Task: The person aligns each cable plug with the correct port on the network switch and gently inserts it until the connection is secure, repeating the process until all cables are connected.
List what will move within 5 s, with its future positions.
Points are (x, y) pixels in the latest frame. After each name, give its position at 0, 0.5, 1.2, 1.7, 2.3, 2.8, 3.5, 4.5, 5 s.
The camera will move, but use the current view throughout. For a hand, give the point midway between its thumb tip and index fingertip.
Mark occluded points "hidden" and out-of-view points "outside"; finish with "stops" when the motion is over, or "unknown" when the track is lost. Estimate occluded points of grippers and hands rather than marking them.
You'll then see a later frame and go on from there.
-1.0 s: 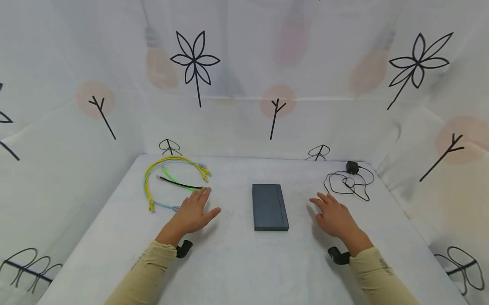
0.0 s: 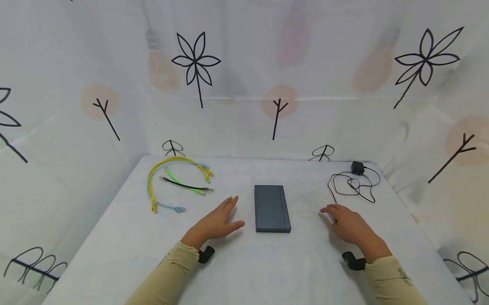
left hand: (248, 211) (258, 214) (268, 217) (274, 216) (274, 217) (283, 222) unknown
right hand: (335, 218) (342, 223) (343, 223) (335, 220) (317, 211) (307, 205) (301, 196) (295, 192) (296, 192)

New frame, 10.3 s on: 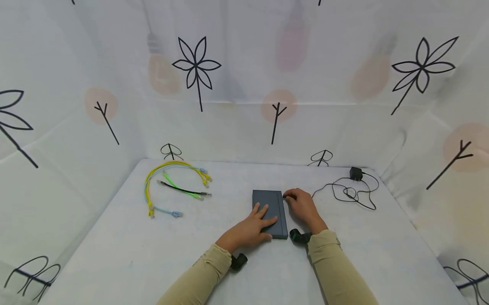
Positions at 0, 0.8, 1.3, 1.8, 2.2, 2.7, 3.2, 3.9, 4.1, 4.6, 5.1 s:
right hand: (294, 196) (292, 196) (291, 196) (291, 194) (285, 197) (280, 207) (276, 217) (271, 221) (272, 220) (277, 221) unknown

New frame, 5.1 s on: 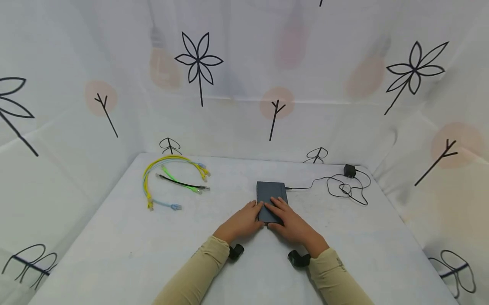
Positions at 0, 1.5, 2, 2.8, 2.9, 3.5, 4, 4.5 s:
left hand: (271, 213) (192, 194) (177, 206) (178, 208) (178, 208) (180, 206) (183, 201) (185, 199)

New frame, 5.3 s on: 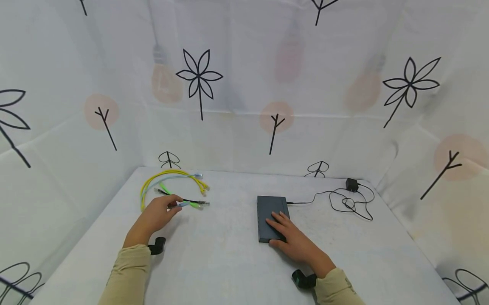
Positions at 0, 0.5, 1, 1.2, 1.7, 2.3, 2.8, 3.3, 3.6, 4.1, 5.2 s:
light blue ethernet cable: (150, 186) (151, 187) (152, 191) (152, 192) (153, 194) (155, 197) (158, 198) (161, 199) (162, 200) (166, 202) (171, 205)
left hand: (188, 207) (192, 211) (198, 215) (201, 216) (207, 218) (217, 223) (223, 226) (229, 228) (233, 229) (239, 232) (250, 232)

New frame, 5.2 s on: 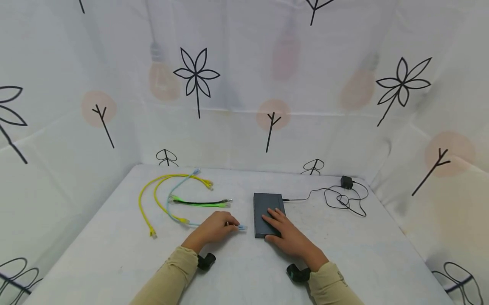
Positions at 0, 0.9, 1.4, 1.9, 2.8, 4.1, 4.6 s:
left hand: (246, 228) (252, 228) (254, 228) (254, 228) (255, 228) stops

